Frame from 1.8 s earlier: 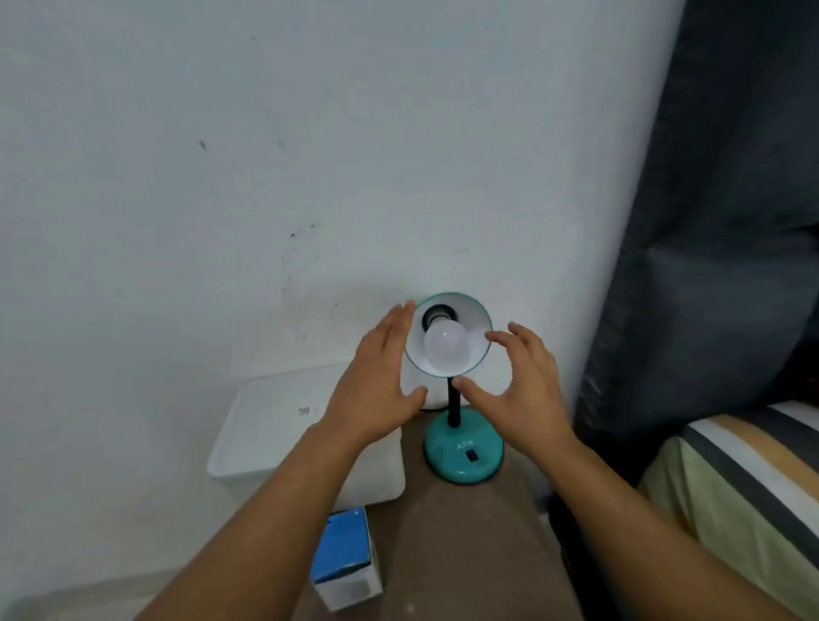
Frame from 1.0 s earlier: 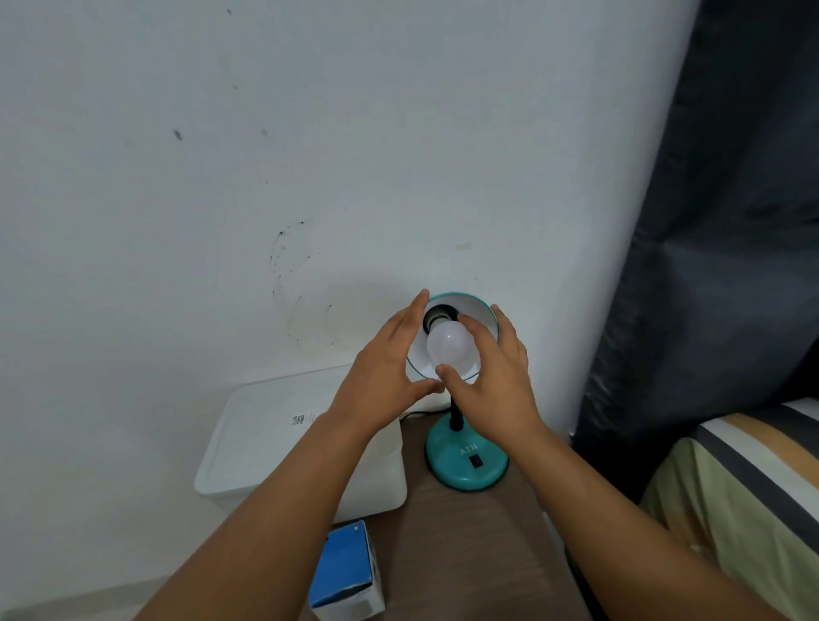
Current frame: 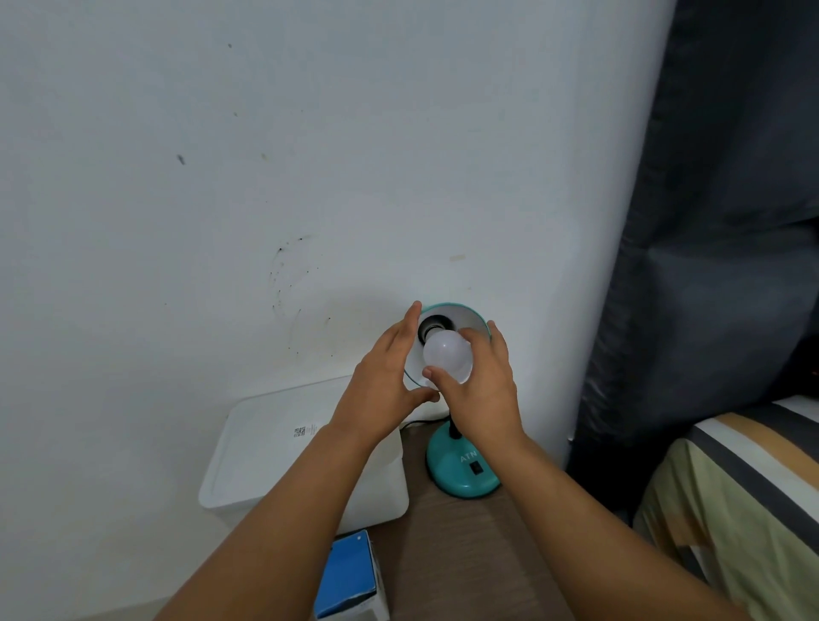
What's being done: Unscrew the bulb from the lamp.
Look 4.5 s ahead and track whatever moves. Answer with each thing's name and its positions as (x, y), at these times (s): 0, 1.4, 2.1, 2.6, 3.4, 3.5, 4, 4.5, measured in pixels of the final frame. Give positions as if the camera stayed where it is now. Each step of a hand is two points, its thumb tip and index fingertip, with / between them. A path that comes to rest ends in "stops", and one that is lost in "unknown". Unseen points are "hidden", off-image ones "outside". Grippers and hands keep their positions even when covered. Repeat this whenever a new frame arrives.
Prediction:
right hand: (427, 367)/(458, 326) (438, 374)/(449, 327) (424, 370)/(462, 328) (433, 371)/(452, 326) (430, 374)/(456, 330) (442, 381)/(446, 328) (440, 381)/(455, 326) (430, 374)/(467, 330)

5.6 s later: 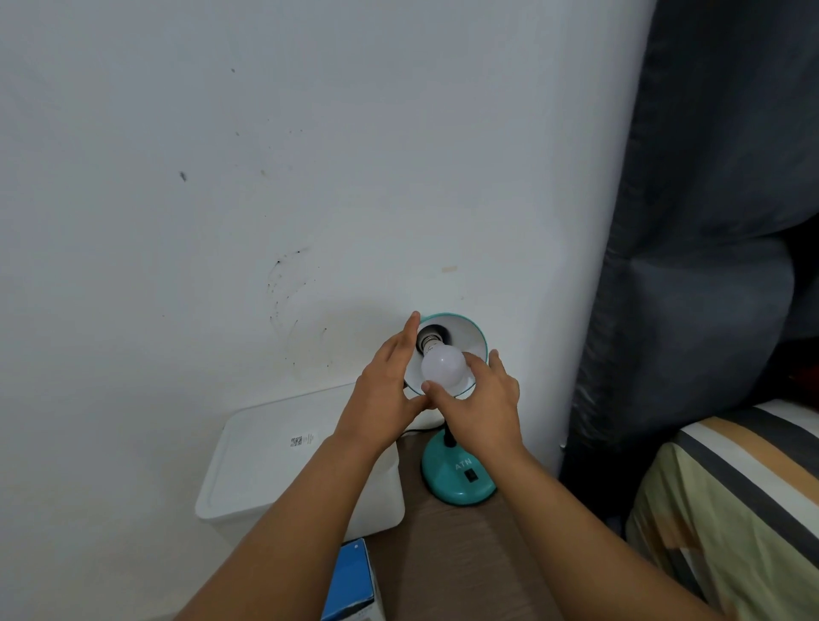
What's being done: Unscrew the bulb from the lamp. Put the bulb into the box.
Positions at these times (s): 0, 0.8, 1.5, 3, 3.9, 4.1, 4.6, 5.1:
small white light bulb: (443, 365) (459, 367) (496, 515) (465, 544) stops
blue and white bulb carton: (352, 586) (352, 586) (352, 586) (352, 586) (352, 586) (352, 586) (351, 592) (349, 603)
left hand: (442, 390)/(414, 311) (438, 394)/(401, 308) (466, 563)/(438, 502) (472, 595)/(438, 538) outside outside/(300, 589) outside/(318, 557) outside/(310, 555)
right hand: (429, 382)/(460, 347) (446, 391)/(474, 343) (488, 545)/(503, 493) (467, 570)/(485, 510) (384, 604)/(379, 556) (364, 600)/(357, 549) (364, 592)/(356, 566) (346, 514)/(347, 515)

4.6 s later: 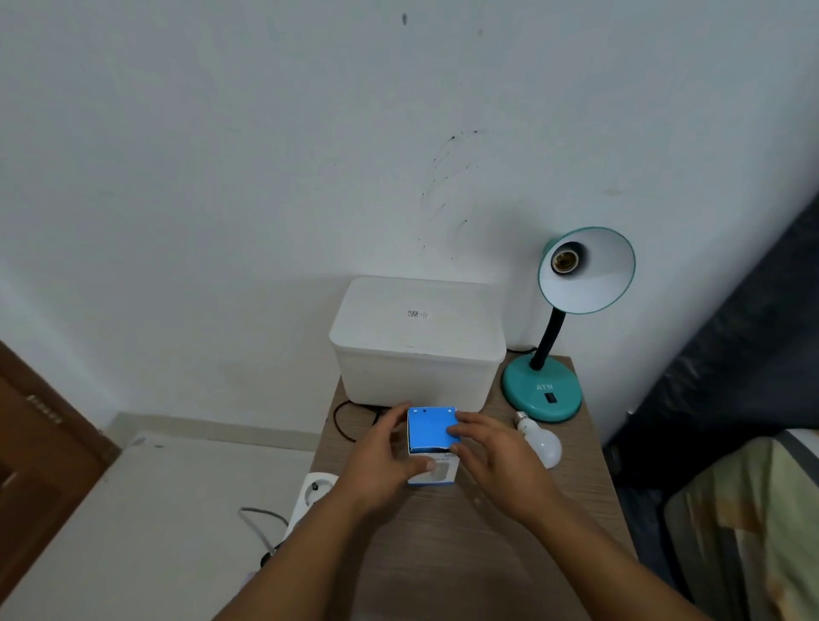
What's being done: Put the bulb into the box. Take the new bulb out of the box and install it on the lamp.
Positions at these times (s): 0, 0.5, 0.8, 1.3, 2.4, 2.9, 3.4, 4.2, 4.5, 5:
large white light bulb: hidden (432, 434) (432, 434) (431, 429) (444, 419) (499, 429) (523, 440) (534, 446) (539, 447) (619, 382)
left hand: (433, 467)/(414, 409) (438, 460)/(417, 400) (440, 458)/(419, 388) (436, 459)/(417, 379) (435, 454)/(413, 386) (432, 457)/(418, 401) (439, 436)/(421, 402) (438, 441)/(422, 405) (435, 440)/(419, 402) (472, 402)/(468, 361)
right hand: (455, 442)/(449, 424) (457, 379)/(453, 382) (455, 371)/(456, 368) (432, 419)/(444, 396) (447, 421)/(455, 401) (515, 437)/(507, 416) (539, 448)/(531, 428) (551, 455)/(551, 425) (550, 456)/(557, 422) (630, 392)/(639, 356)

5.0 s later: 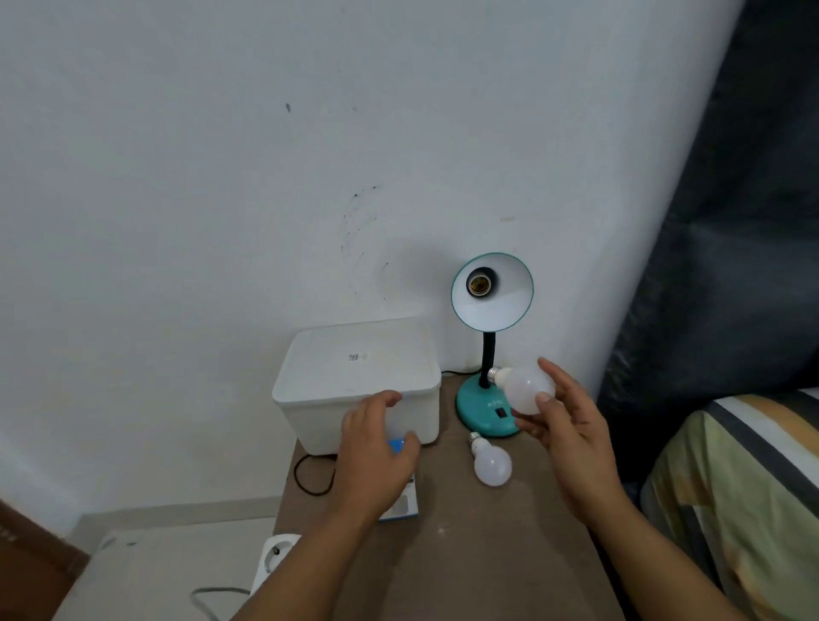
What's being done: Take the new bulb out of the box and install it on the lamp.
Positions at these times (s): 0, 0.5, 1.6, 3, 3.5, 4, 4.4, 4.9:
large white light bulb: (526, 388) (509, 308) (489, 299) stops
left hand: (410, 432)/(400, 393) (484, 352)/(447, 275) (479, 328)/(465, 254) (483, 323)/(472, 251) stops
right hand: (540, 395)/(539, 362) (496, 332)/(511, 290) (491, 319)/(497, 276) (483, 302)/(497, 270) (487, 308)/(497, 271) (479, 304)/(497, 271) (483, 308)/(505, 271) (479, 306)/(492, 269)

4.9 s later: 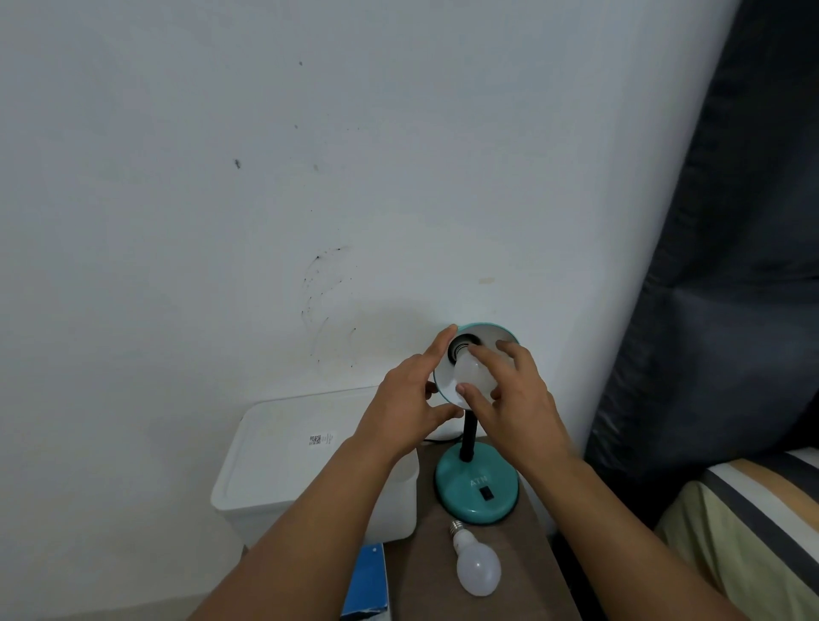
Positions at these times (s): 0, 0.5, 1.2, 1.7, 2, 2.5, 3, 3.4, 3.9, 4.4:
right hand: (461, 386)/(474, 342) (463, 384)/(479, 343) (467, 381)/(491, 351) (462, 393)/(487, 345) (466, 380)/(494, 348) (464, 397)/(486, 346) (465, 393)/(481, 346) (466, 392)/(484, 346) (465, 383)/(488, 349) (465, 377)/(493, 348)

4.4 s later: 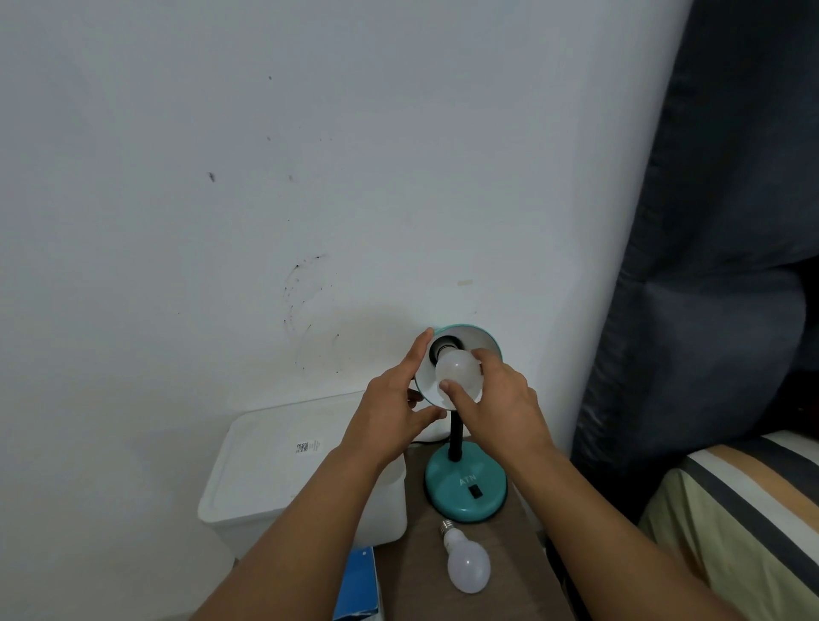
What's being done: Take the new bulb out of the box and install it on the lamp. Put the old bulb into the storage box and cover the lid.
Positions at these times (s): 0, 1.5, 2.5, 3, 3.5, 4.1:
white storage box lid: (303, 449) (303, 449) (298, 449) outside outside outside
left hand: (449, 406)/(432, 327) (286, 486)/(249, 431) (246, 529)/(181, 458) outside outside outside
right hand: (446, 378)/(473, 348) (362, 511)/(390, 429) (351, 511)/(399, 422) outside/(476, 603) outside outside

